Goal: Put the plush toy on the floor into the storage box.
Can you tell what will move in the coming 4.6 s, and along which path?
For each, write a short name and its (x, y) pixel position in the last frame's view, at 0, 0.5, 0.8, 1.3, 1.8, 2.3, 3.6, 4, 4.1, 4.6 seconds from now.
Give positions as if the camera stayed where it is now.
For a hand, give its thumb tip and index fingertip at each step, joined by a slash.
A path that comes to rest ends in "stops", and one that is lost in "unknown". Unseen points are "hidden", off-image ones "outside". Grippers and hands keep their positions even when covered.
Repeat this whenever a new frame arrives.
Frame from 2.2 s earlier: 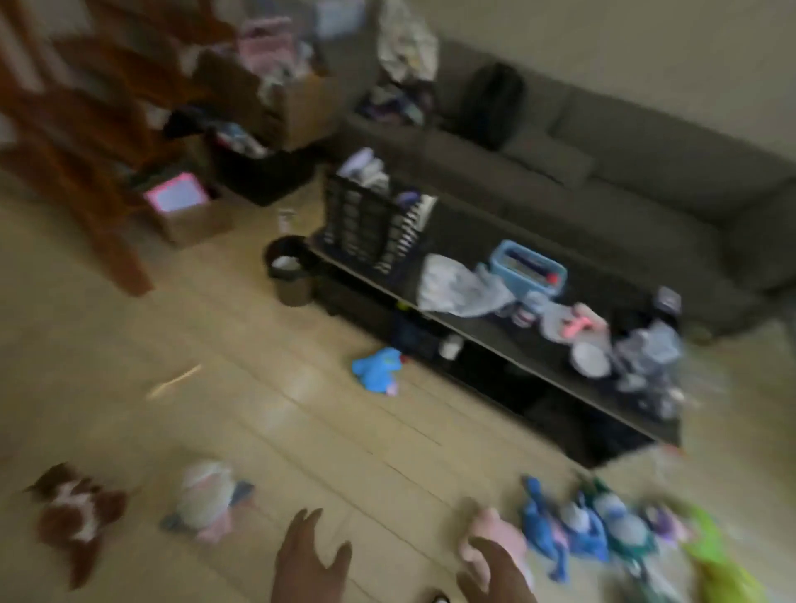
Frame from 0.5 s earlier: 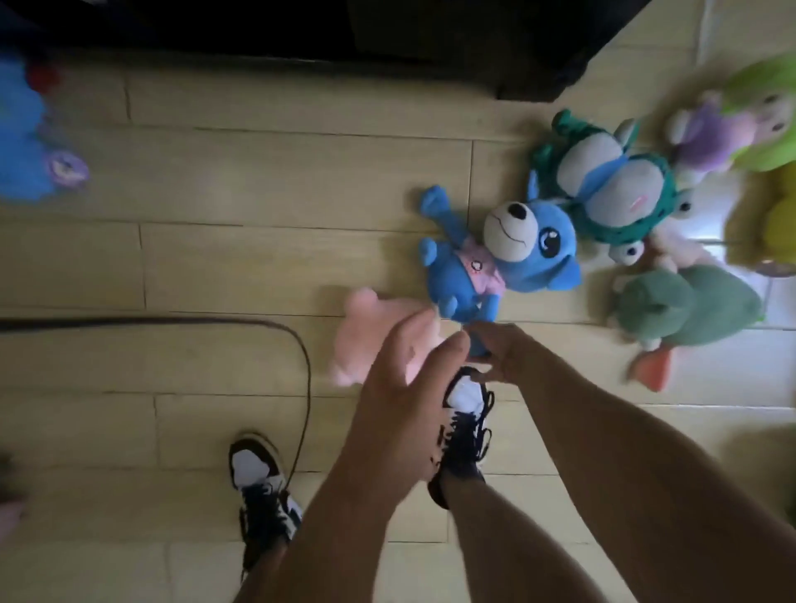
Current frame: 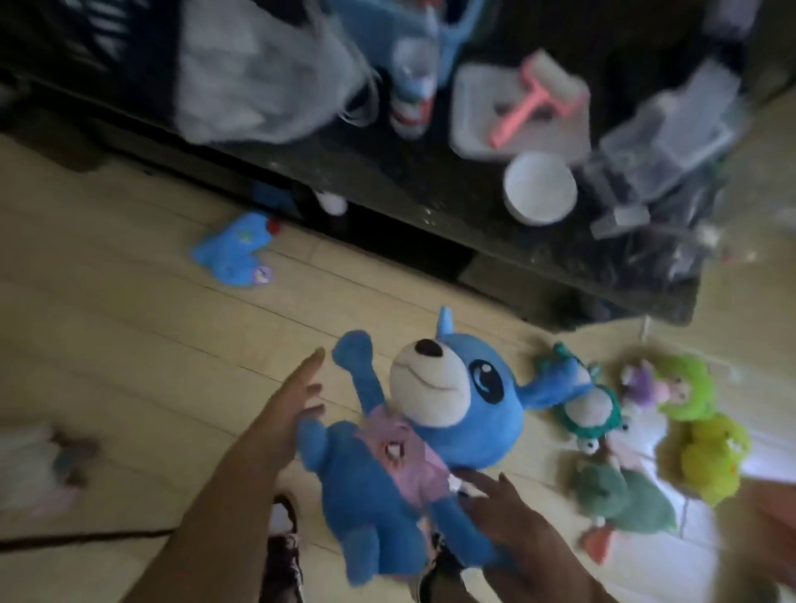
blue plush animal with pink shirt: (408, 450) hidden hidden hidden hidden outside outside outside outside outside

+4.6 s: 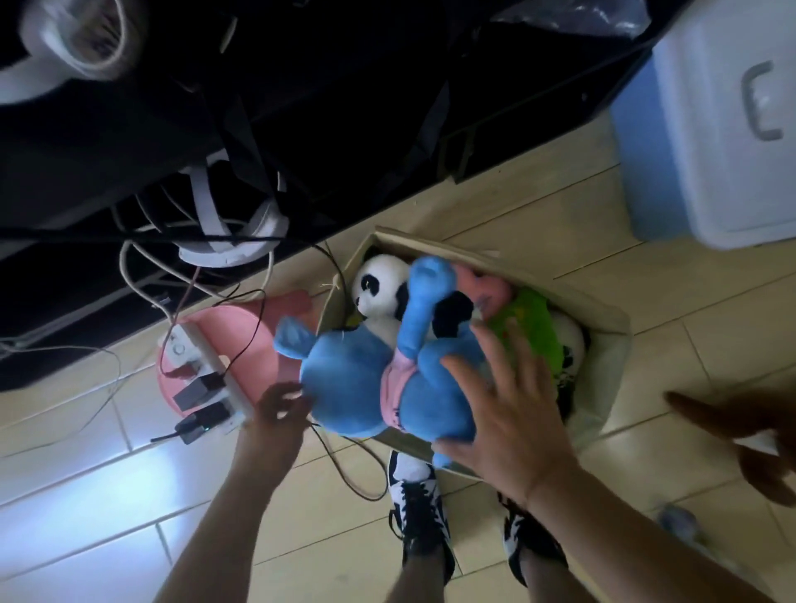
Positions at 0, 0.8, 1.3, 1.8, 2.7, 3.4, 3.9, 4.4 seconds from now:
blue plush animal with pink shirt: (396, 385) (459, 394) (400, 381) (406, 385) (433, 394) (445, 394) (440, 401) (466, 370)
blue fabric storage box with lid: (466, 354) (466, 354) (466, 354) (466, 354) (466, 354) (466, 354) (466, 354) (501, 322)
left hand: (319, 396)/(314, 393) (306, 335)/(299, 320) (210, 492)/(192, 471) (297, 338)/(274, 342) (439, 385)/(423, 329) (470, 378)/(478, 317) (462, 368)/(465, 323) (498, 327)/(499, 304)
right hand: (436, 452)/(449, 364) (509, 426)/(531, 345) (406, 457)/(388, 365) (418, 397)/(429, 357) (471, 376)/(487, 358) (509, 358)/(535, 314) (487, 366)/(502, 326) (621, 288)/(613, 291)

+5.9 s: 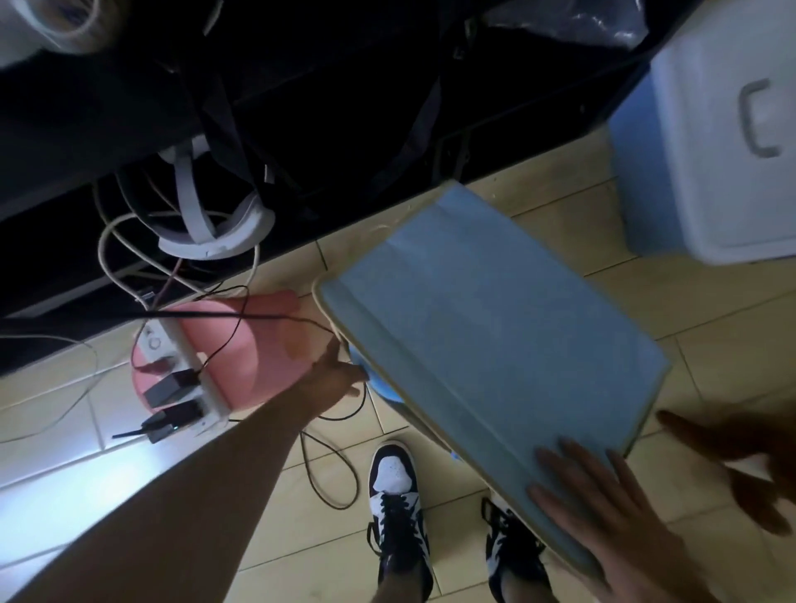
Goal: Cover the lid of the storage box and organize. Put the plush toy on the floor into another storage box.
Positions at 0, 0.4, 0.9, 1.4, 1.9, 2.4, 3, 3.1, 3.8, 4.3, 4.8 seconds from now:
blue fabric storage box with lid: (491, 361) (516, 344) (521, 343) (489, 364) (482, 359) (479, 364) (482, 312) (491, 312) (466, 289) stops
left hand: (372, 370)/(363, 346) (409, 344)/(421, 350) (486, 221)/(466, 175) (480, 245)/(450, 215) (474, 240)/(436, 221) (471, 254)/(420, 254) (456, 375)/(382, 343) (460, 376)/(372, 332) outside unknown
right hand: (548, 522)/(524, 465) (532, 532)/(478, 453) (462, 508)/(473, 475) (549, 425)/(626, 464) (541, 423)/(583, 443) (598, 419)/(606, 411) (612, 331)/(668, 282) (566, 373)/(599, 317) outside unknown

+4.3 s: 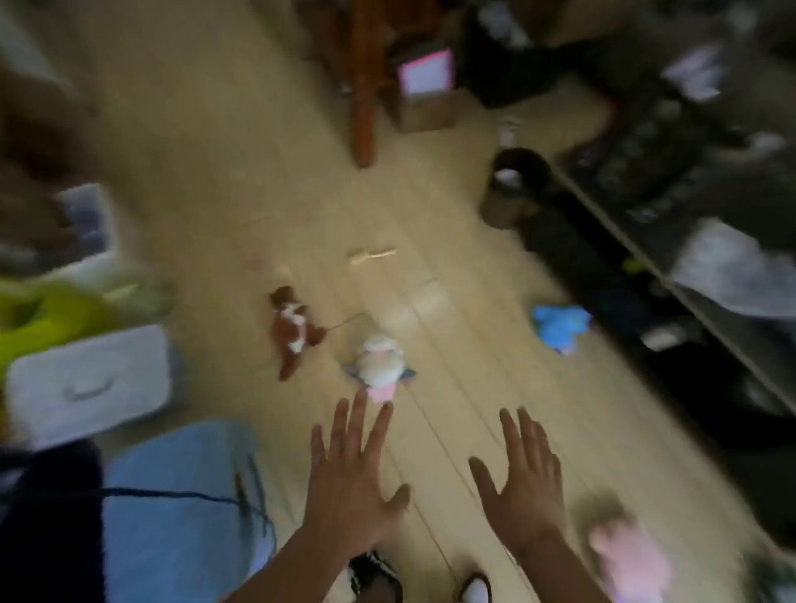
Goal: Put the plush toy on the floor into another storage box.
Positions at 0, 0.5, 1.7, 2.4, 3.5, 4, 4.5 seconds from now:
green fabric storage box: hidden outside outside outside hidden hidden (538, 427)
left hand: (412, 490)/(385, 403) outside unknown
right hand: (472, 458)/(495, 413) outside unknown

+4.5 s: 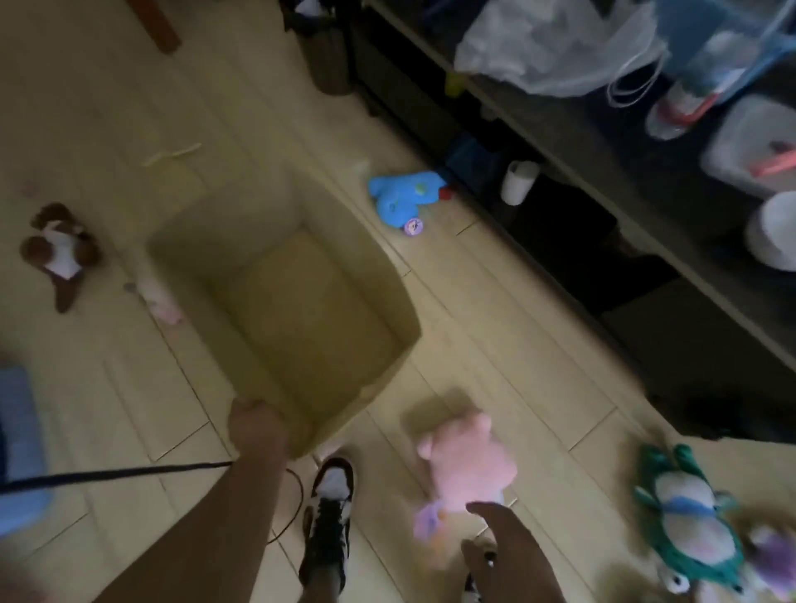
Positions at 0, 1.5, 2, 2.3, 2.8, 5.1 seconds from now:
green fabric storage box: (286, 311) (364, 415) (388, 409) (337, 404) (353, 397) (353, 397)
pink plush toy: (468, 463) (347, 412) (321, 393) (305, 383) (309, 393) (309, 393)
gray-green plush rabbit with pink ears: outside outside outside outside outside (367, 379)
left hand: (262, 409)/(259, 404) (219, 380)/(215, 385) (230, 381)/(227, 382) (304, 405)/(289, 363) (467, 567)/(480, 531) (271, 375)/(273, 371)
right hand: (464, 530)/(468, 505) (337, 406)/(364, 372) (300, 434)/(296, 406) (409, 401)/(406, 402) outside (351, 410)/(389, 399)

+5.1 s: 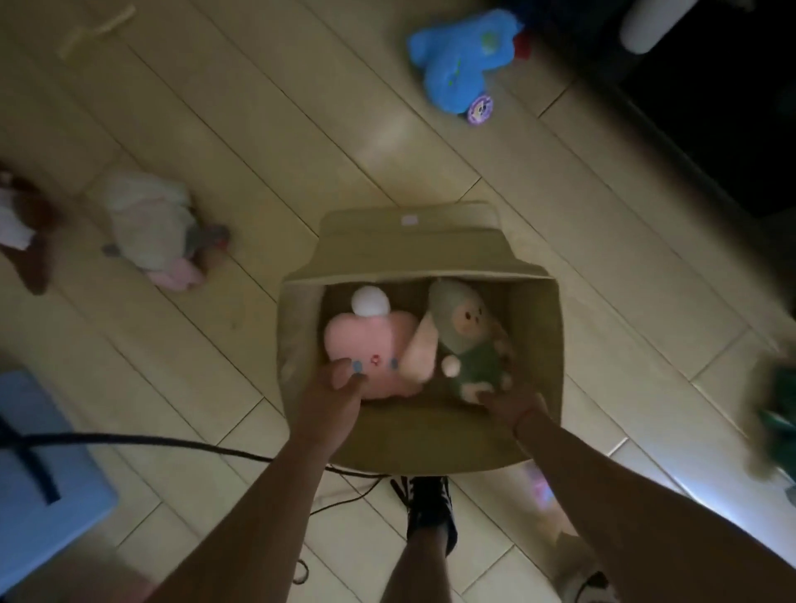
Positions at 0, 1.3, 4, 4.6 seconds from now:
teal plush frog: (781, 420) outside (663, 422) hidden
left hand: (359, 373)/(355, 362) outside (779, 588)/(718, 525) outside
right hand: (460, 391)/(493, 362) outside outside outside

